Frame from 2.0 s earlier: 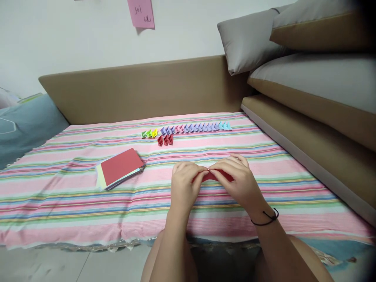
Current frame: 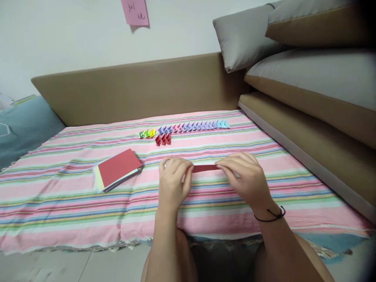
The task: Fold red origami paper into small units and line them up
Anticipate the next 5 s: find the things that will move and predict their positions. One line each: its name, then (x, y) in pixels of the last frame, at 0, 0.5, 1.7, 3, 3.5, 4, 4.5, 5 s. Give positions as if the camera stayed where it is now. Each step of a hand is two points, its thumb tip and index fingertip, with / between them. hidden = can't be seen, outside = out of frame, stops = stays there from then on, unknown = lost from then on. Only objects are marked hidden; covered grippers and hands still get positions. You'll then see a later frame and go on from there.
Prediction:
red origami paper sheet: (205, 168) (204, 169) (224, 154) (207, 167) (210, 159) (210, 155) (211, 172) (192, 154)
left hand: (190, 168)/(193, 169) (196, 169)/(200, 169) (176, 160)/(179, 160) (198, 167)/(195, 162) (193, 166)/(192, 171) (190, 163)/(192, 167) (185, 164)/(187, 162) (169, 156)/(189, 146)
right hand: (223, 165)/(217, 168) (217, 167)/(210, 169) (236, 155)/(235, 155) (219, 162)/(213, 158) (225, 162)/(240, 174) (227, 162)/(233, 177) (228, 166)/(223, 159) (214, 167)/(205, 153)

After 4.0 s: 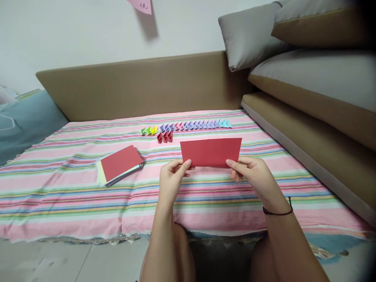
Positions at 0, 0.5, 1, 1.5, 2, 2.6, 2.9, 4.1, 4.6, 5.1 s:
red origami paper sheet: (211, 153) (212, 170) (194, 152) (193, 160) (209, 161) (214, 163) (215, 163) (210, 164) stops
left hand: (191, 160)/(193, 164) (186, 161)/(188, 159) (171, 152)/(190, 144) (200, 164)/(187, 149) (204, 163)/(201, 159) (206, 165)/(204, 161) (207, 164)/(205, 161) (201, 163)/(202, 163) stops
right hand: (227, 161)/(233, 175) (229, 165)/(223, 158) (215, 165)/(206, 151) (210, 165)/(208, 151) (211, 162)/(210, 158) (211, 164)/(212, 159) (210, 165)/(213, 158) (208, 167)/(208, 159) (211, 166)/(208, 158) (214, 164)/(212, 160)

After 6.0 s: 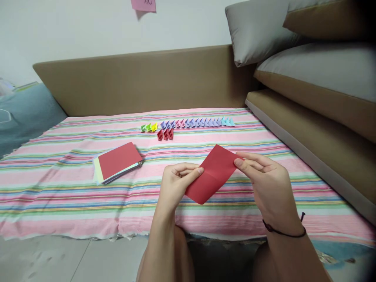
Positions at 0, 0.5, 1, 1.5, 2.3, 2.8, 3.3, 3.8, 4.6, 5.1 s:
red origami paper sheet: (212, 174) (211, 179) (214, 186) (214, 185) (211, 174) (204, 172) (199, 185) stops
left hand: (203, 169)/(203, 170) (204, 173)/(203, 176) (207, 178)/(207, 180) (210, 180)/(208, 179) (203, 168)/(202, 170) (201, 167)/(198, 168) (195, 179)/(194, 181) (198, 179)/(194, 181) stops
right hand: (234, 158)/(236, 152) (232, 162)/(231, 158) (226, 165)/(225, 165) (227, 163)/(226, 163) (221, 170)/(214, 165) (213, 171)/(212, 175) (213, 187)/(209, 188) (217, 197)/(206, 190) (221, 186)/(212, 180) (222, 183)/(213, 175)

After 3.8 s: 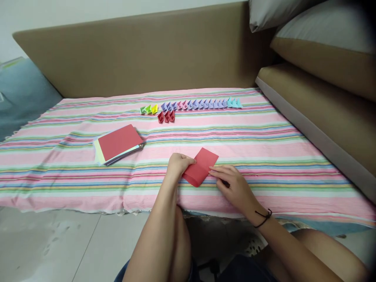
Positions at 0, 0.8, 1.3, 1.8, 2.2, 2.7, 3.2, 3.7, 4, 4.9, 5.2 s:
red origami paper sheet: (200, 167) (200, 166) (200, 166) (213, 156) (218, 156) (223, 154) (219, 169) (219, 162) (214, 156) (228, 136) (227, 137)
left hand: (199, 162)/(195, 164) (200, 162)/(195, 163) (200, 162)/(195, 163) (207, 151)/(204, 152) (208, 154)/(208, 153) (209, 154)/(212, 155) (217, 161)/(214, 163) (214, 154)/(210, 156) (209, 149)/(207, 153) (222, 147)/(209, 139) (218, 146)/(209, 140)
right hand: (218, 178)/(207, 172) (222, 169)/(213, 162) (224, 165)/(215, 158) (227, 157)/(224, 158) (234, 154)/(235, 157) (245, 152)/(246, 151) (236, 153)/(235, 153) (226, 159)/(222, 156) (222, 158)/(218, 163) (229, 145)/(226, 154) (229, 146)/(224, 152)

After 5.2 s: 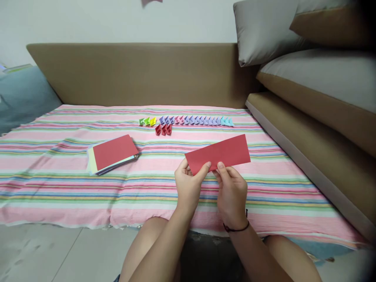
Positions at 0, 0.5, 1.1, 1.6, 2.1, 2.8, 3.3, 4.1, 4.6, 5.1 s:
red origami paper sheet: (219, 154) (223, 159) (215, 154) (216, 155) (224, 153) (244, 161) (221, 153) (242, 147) (217, 155) (218, 155)
left hand: (210, 163)/(203, 156) (213, 166)/(210, 166) (214, 165)/(199, 158) (217, 166)/(201, 161) (209, 164)/(191, 158) (211, 165)/(195, 151) (220, 167)/(219, 166) (199, 159)/(197, 162) (200, 157)/(212, 162) (216, 174)/(211, 167)
right hand: (220, 163)/(217, 169) (223, 164)/(219, 172) (216, 163)/(214, 172) (218, 164)/(216, 171) (224, 161)/(224, 172) (236, 161)/(235, 168) (223, 161)/(219, 171) (241, 156)/(238, 166) (223, 159)/(218, 158) (224, 158)/(220, 160)

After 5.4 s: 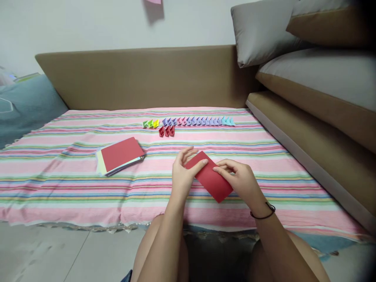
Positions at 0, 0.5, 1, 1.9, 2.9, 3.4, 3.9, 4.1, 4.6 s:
red origami paper sheet: (210, 176) (213, 170) (213, 173) (218, 158) (215, 161) (216, 164) (212, 151) (209, 165) (212, 198)
left hand: (207, 160)/(198, 149) (201, 165)/(206, 167) (205, 165)/(208, 167) (206, 158)/(207, 161) (199, 161)/(189, 151) (202, 164)/(201, 158) (199, 160)/(197, 154) (198, 161)/(197, 158) (207, 189)/(210, 193)
right hand: (216, 167)/(214, 168) (223, 166)/(218, 169) (218, 166)/(215, 169) (232, 156)/(230, 155) (224, 163)/(223, 153) (229, 159)/(229, 155) (227, 163)/(225, 157) (227, 164)/(223, 164) (218, 192)/(213, 194)

